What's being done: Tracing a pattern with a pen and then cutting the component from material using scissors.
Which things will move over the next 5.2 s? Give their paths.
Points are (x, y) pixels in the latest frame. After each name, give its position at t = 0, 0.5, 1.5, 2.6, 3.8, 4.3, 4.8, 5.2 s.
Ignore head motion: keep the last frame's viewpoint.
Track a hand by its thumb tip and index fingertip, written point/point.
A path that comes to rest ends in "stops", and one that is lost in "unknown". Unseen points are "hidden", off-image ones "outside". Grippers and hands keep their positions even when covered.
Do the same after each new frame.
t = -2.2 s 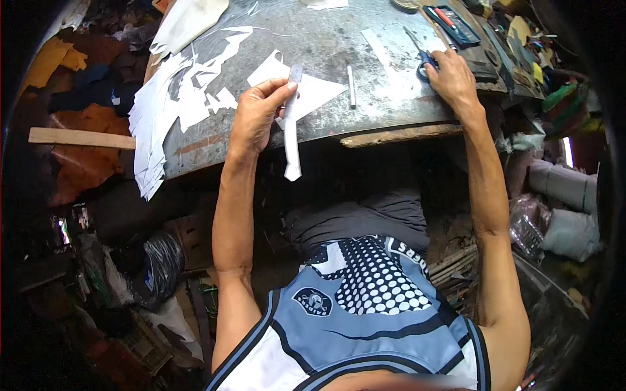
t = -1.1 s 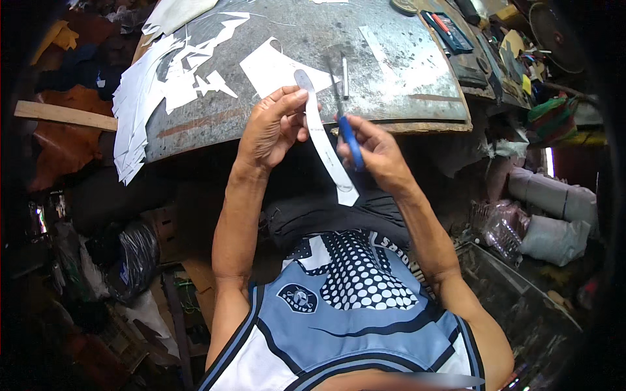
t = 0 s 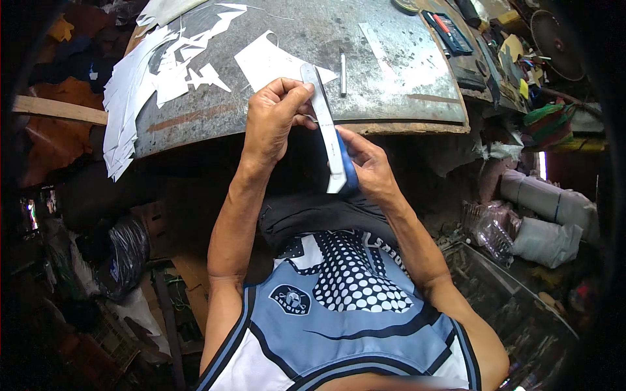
blue-handled scissors: (336, 133) (337, 133) (345, 62) (350, 108) (330, 177) stops
curved white paper strip: (327, 129) (329, 131) (309, 152) (287, 104) (292, 101) (295, 102) stops
left hand: (307, 86)/(310, 90) (309, 86)/(312, 90) (322, 119)/(320, 97) (298, 121)/(307, 123) (294, 113)/(302, 118) (293, 112)/(302, 114) (296, 111)/(304, 115) (298, 111)/(306, 114)
right hand: (330, 163)/(329, 129) (332, 159)/(329, 129) (331, 103)/(337, 68) (322, 132)/(339, 107) (321, 212)/(317, 177) (320, 208)/(318, 177) stops

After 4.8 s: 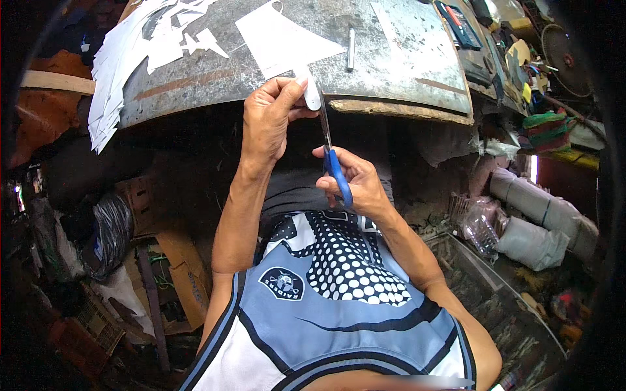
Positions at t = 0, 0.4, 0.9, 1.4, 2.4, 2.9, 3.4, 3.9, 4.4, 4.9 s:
blue-handled scissors: (330, 151) (331, 151) (332, 154) (335, 149) (336, 150) (349, 136) (357, 115) (354, 136) (344, 150) (334, 153)
curved white paper strip: (299, 70) (302, 68) (304, 68) (310, 67) (312, 69) (311, 72) (314, 91) (311, 111) (313, 138) (314, 157)
left hand: (299, 81)/(307, 86) (302, 81)/(309, 86) (306, 83)/(311, 91) (313, 88)/(318, 97) (317, 93)/(319, 99) (314, 98)/(318, 105) (321, 111)/(325, 116) (304, 94)/(309, 99) (304, 107)/(316, 117) (323, 123)/(324, 140)
right hand: (317, 185)/(316, 156) (318, 185)/(318, 157) (319, 187)/(319, 159) (320, 184)/(320, 153) (320, 182)/(322, 155) (330, 166)/(333, 140) (330, 141)/(339, 114) (328, 164)/(335, 136) (328, 185)/(331, 152) (323, 192)/(320, 152)

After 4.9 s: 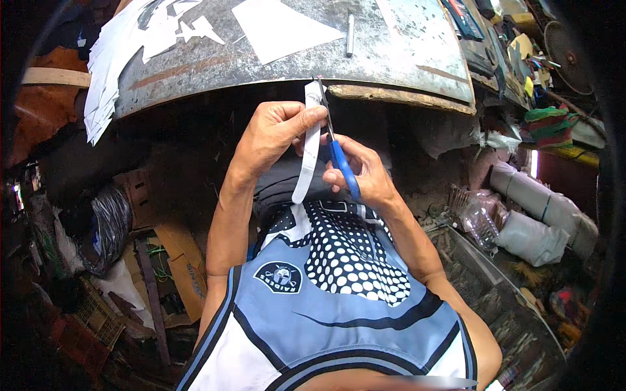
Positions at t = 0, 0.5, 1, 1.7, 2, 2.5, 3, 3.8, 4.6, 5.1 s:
curved white paper strip: (312, 144) (317, 140) (323, 129) (322, 128) (323, 127) (323, 125) (323, 129) (320, 123) (323, 125) (316, 132)
left hand: (321, 109)/(323, 126) (314, 108)/(322, 116) (315, 105)/(316, 127) (317, 99)/(317, 120) (317, 98)/(317, 118) (317, 99)/(318, 117) (318, 98)/(316, 121) (320, 100)/(322, 115) (330, 105)/(331, 117) (328, 107)/(327, 118)
right hand: (321, 179)/(318, 139) (323, 172)/(321, 138) (320, 177)/(321, 140) (321, 179)/(322, 138) (321, 177)/(322, 141) (321, 176)/(321, 142) (322, 175)/(322, 141) (318, 170)/(320, 133) stops

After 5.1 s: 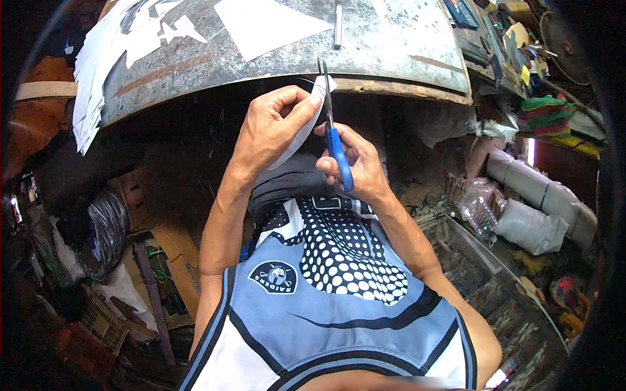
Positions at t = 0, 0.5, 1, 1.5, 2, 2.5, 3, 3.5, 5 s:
blue-handled scissors: (332, 128) (332, 131) (333, 135) (334, 136) (366, 143) (327, 136) (316, 128) (317, 125) (321, 129)
curved white paper strip: (306, 128) (303, 128) (298, 131) (293, 131) (287, 127) (279, 129) (287, 126) stops
left hand: (317, 102)/(317, 113) (314, 105)/(313, 114) (315, 106)/(309, 119) (313, 107)/(305, 118) (307, 104)/(300, 119) (291, 103)/(291, 113) (297, 97)/(301, 107) (299, 98)/(303, 108) (303, 98)/(308, 107)
right hand: (313, 166)/(316, 132) (315, 169)/(318, 135) (318, 172)/(320, 140) (319, 172)/(321, 142) (347, 167)/(354, 129) (315, 175)/(312, 142) (305, 167)/(301, 135) (304, 165)/(302, 131) (307, 167)/(307, 137)

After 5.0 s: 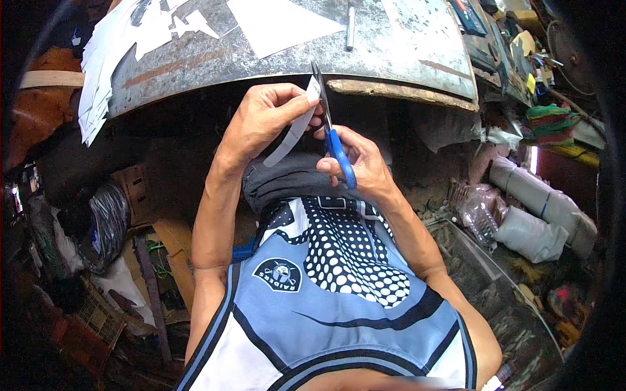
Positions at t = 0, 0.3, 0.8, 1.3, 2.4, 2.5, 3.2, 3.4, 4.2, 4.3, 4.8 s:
blue-handled scissors: (330, 129) (331, 130) (332, 132) (337, 140) (345, 158) (345, 158) (336, 145) (332, 147) (325, 141) stops
curved white paper strip: (296, 129) (297, 129) (293, 127) (289, 130) (280, 139) (280, 139) (271, 116) (264, 115) (256, 114) (252, 114) (250, 114)
left hand: (314, 98)/(318, 107) (314, 98)/(319, 107) (314, 99)/(316, 107) (314, 109)/(314, 117) (315, 131)/(308, 136) (315, 132)/(307, 137) (301, 154)/(290, 125) (295, 126)/(304, 114) (294, 109)/(305, 105) stops
right hand: (315, 167)/(316, 137) (316, 168)/(316, 137) (319, 171)/(319, 141) (326, 178)/(324, 147) (339, 195)/(337, 165) (339, 195)/(337, 166) (328, 182)/(323, 156) (323, 184)/(319, 158) (315, 182)/(312, 146) stops

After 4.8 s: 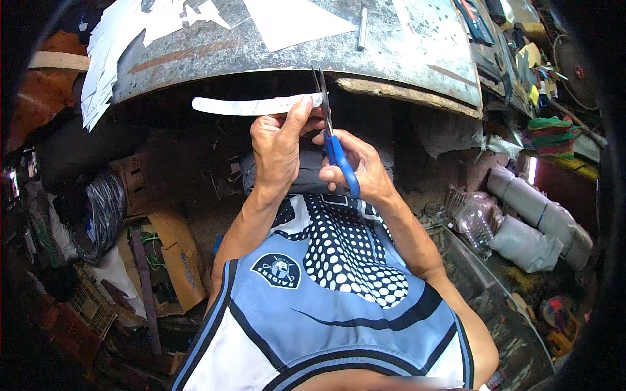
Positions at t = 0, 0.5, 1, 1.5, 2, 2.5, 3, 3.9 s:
blue-handled scissors: (331, 136) (332, 136) (334, 139) (337, 142) (339, 147) (340, 152) (342, 155) (346, 152)
curved white paper strip: (257, 107) (259, 104) (260, 101) (260, 92) (261, 86) (267, 79) (278, 75) (281, 71)
right hand: (317, 176)/(315, 141) (317, 177)/(316, 142) (321, 177)/(320, 145) (326, 180)/(323, 149) (328, 183)/(327, 153) (331, 189)/(329, 159) stops

